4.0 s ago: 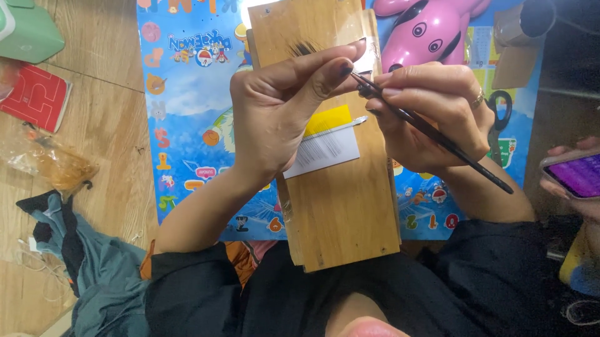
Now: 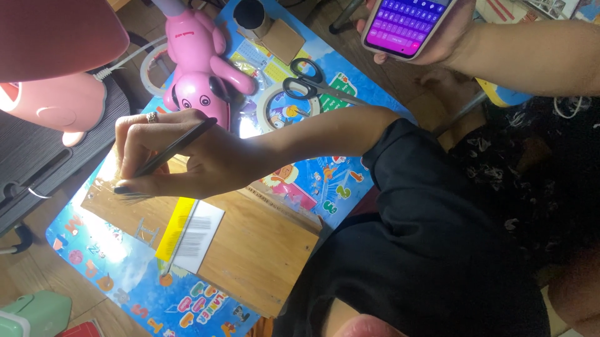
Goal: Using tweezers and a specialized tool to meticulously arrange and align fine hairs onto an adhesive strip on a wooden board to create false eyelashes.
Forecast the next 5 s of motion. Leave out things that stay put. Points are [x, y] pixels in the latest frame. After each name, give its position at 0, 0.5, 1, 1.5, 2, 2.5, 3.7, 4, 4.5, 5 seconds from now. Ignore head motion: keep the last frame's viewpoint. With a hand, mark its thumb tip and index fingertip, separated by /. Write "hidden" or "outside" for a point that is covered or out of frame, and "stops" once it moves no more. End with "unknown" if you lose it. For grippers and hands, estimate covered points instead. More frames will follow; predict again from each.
long black tweezers: [171, 151] [161, 157] [177, 153] [188, 177] [143, 172] [122, 170] [204, 162] [206, 166] stops
right hand: [126, 194]/[137, 184] [111, 191]/[128, 185] [137, 196]/[148, 186] [171, 199]/[178, 194] [137, 204]/[144, 198] [133, 205]/[136, 204] [198, 184]/[198, 178] [200, 186]/[200, 180] [202, 185]/[202, 178] [205, 186]/[202, 177]

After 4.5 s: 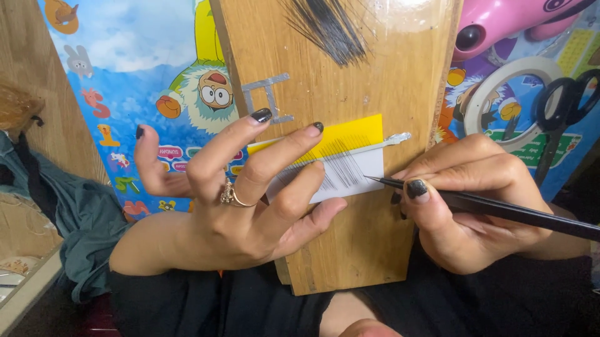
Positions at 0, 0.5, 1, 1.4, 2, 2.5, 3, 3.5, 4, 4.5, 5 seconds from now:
long black tweezers: [492, 208] [493, 208] [494, 208] [491, 208] [492, 212] [510, 241] [509, 247] [558, 268] [536, 97] [548, 41] [562, 38]
left hand: [340, 200]/[307, 176] [349, 216]/[319, 168] [347, 224]/[344, 159] [347, 224]/[345, 159] [344, 225]/[343, 165] [344, 223]/[340, 177] [347, 266]/[346, 174] [322, 232]/[305, 191] [146, 190]/[63, 186] [161, 170]/[125, 151] [175, 168]/[146, 155]
right hand: [417, 178]/[433, 176] [414, 179]/[432, 172] [411, 182]/[425, 169] [409, 182]/[425, 171] [408, 187]/[424, 172] [414, 208]/[423, 202] [418, 238]/[425, 232] [449, 236]/[455, 204] [437, 63]/[445, 58] outside/[412, 69] outside/[413, 69]

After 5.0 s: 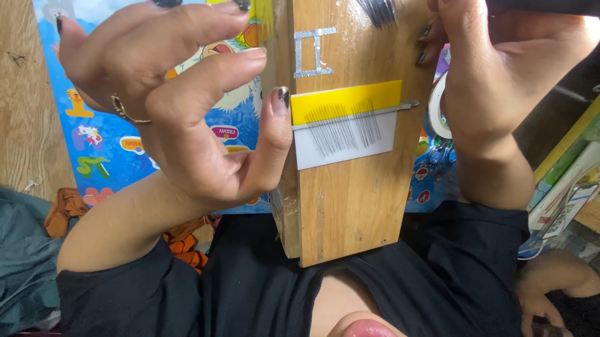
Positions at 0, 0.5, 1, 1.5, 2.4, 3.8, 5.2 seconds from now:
long black tweezers: [553, 4] [543, 17] [467, 55] [471, 90] [476, 99] [511, 168] [469, 184]
left hand: [262, 94]/[247, 72] [267, 98]/[259, 75] [272, 97]/[266, 74] [271, 95]/[269, 72] [274, 93]/[270, 71] [360, 153]/[361, 113] [371, 145]/[377, 118]
right hand: outside/[445, 31] outside [343, 52]/[363, 65] [363, 72]/[386, 59] [368, 82]/[394, 71] [453, 141]/[464, 141] [402, 150]/[420, 142]

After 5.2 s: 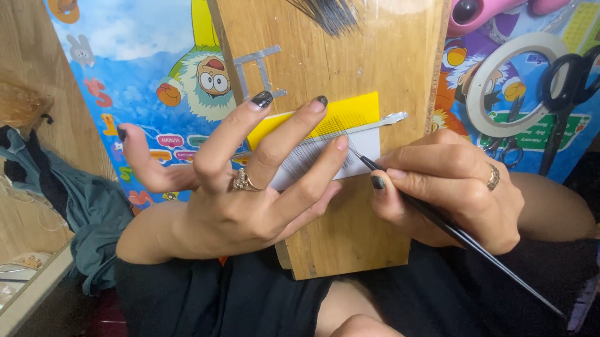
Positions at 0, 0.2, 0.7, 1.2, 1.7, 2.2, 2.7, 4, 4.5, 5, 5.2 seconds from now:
long black tweezers: [454, 230] [454, 229] [456, 229] [463, 198] [461, 201] [462, 203] [474, 171] [471, 194] [466, 192] [463, 194] [462, 197]
left hand: [335, 172]/[336, 142] [335, 172]/[335, 139] [335, 175]/[334, 138] [334, 180]/[333, 142] [333, 179]/[327, 148] [333, 175]/[326, 148] [334, 173]/[328, 148] [336, 184]/[330, 145] [335, 186]/[328, 146] [338, 195]/[333, 129] [344, 192]/[289, 130]
right hand: [374, 178]/[393, 171] [374, 180]/[396, 173] [376, 183]/[397, 174] [375, 157]/[395, 145] [369, 158]/[391, 148] [371, 160]/[390, 149] [387, 147]/[403, 135] [384, 157]/[406, 146] [378, 159]/[398, 147] [378, 159]/[395, 148] [377, 164]/[389, 147]

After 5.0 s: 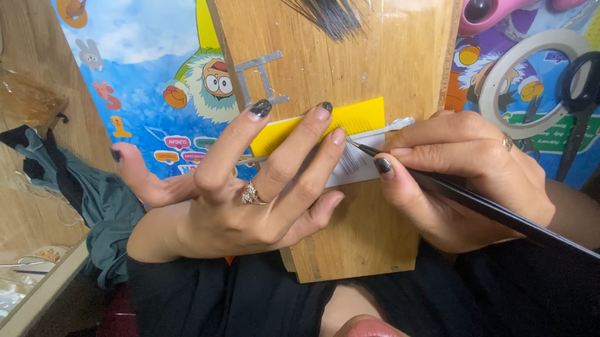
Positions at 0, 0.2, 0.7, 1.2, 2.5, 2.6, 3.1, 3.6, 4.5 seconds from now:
long black tweezers: [473, 202] [472, 205] [472, 208] [467, 212] [495, 140] [494, 142] [492, 140] [490, 142] [490, 144]
left hand: [342, 200]/[336, 131] [348, 196]/[291, 134] [334, 204]/[326, 135] [329, 199]/[319, 137] [327, 183]/[318, 135] [327, 183]/[318, 135] [329, 188]/[322, 133] [327, 184]/[321, 133] [331, 193]/[326, 135]
right hand: [384, 163]/[401, 152] [383, 168]/[395, 151] [379, 164]/[396, 153] [379, 167]/[392, 153] [401, 130]/[415, 117] [398, 132]/[412, 121] [393, 132]/[408, 121] [392, 134]/[406, 123] [394, 137]/[407, 124]

